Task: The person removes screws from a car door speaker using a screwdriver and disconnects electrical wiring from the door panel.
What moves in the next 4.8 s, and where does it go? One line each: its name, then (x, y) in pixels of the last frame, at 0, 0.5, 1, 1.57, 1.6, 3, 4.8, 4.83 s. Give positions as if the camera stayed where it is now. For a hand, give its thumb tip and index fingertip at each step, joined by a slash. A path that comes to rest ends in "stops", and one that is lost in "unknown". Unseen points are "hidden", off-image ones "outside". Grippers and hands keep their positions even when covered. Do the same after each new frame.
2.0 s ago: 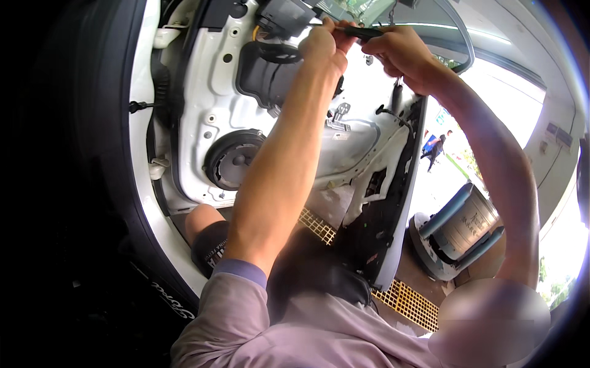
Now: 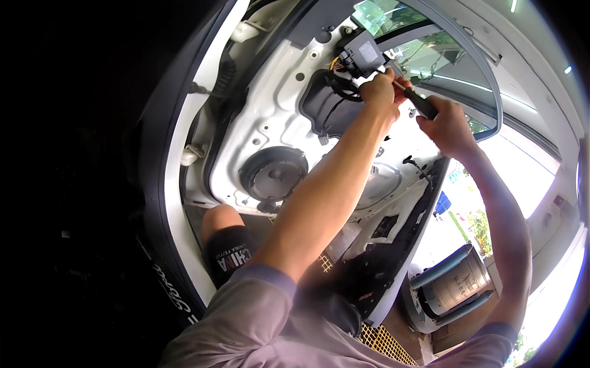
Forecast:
black T-handle screwdriver: (419, 102) (427, 96) (413, 95) (423, 100) (424, 100) (415, 65) (416, 50) (417, 50)
left hand: (390, 68)/(395, 73) (386, 65)/(393, 70) (387, 68)/(393, 71) (391, 68)/(396, 73) (391, 68)/(396, 73) (374, 33)/(382, 38) (387, 36)/(391, 35) (387, 35)/(392, 34)
right hand: (426, 116)/(430, 112) (424, 110)/(422, 107) (430, 107)/(427, 101) (427, 101)/(428, 101) (428, 100)/(429, 101) (422, 69)/(425, 64) (435, 50)/(432, 47) (434, 49)/(431, 46)

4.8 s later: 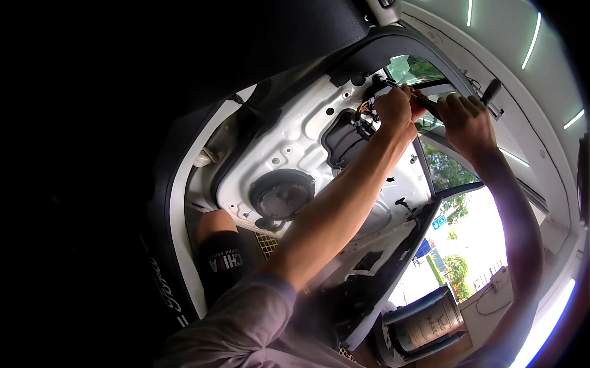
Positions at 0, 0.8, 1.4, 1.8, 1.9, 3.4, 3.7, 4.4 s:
left hand: (407, 89)/(412, 90) (404, 81)/(409, 88) (404, 81)/(409, 87) (401, 80)/(407, 86) (400, 80)/(407, 86) (402, 76)/(405, 83) (400, 71)/(405, 79) (397, 72)/(405, 85)
right hand: (446, 110)/(444, 107) (447, 111)/(447, 110) (445, 122)/(443, 116) (439, 126)/(438, 122) (442, 125)/(441, 120) (439, 123)/(438, 116) (448, 106)/(451, 106) (439, 122)/(442, 121)

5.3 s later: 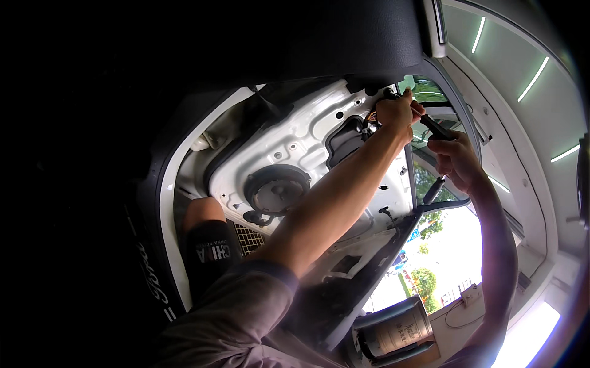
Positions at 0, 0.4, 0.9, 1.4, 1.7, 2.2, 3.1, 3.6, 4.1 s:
left hand: (410, 90)/(411, 98) (419, 106)/(423, 110) (416, 103)/(419, 106) (418, 103)/(421, 107) (416, 100)/(417, 100) (412, 98)/(415, 100) (409, 92)/(411, 96) (412, 98)/(415, 104) (414, 97)/(411, 101)
right hand: (431, 149)/(432, 149) (440, 146)/(442, 144) (446, 136)/(445, 131) (436, 147)/(440, 145) (452, 128)/(452, 128) (441, 133)/(451, 129) (437, 138)/(440, 135) (436, 137)/(443, 140) (437, 128)/(444, 133)

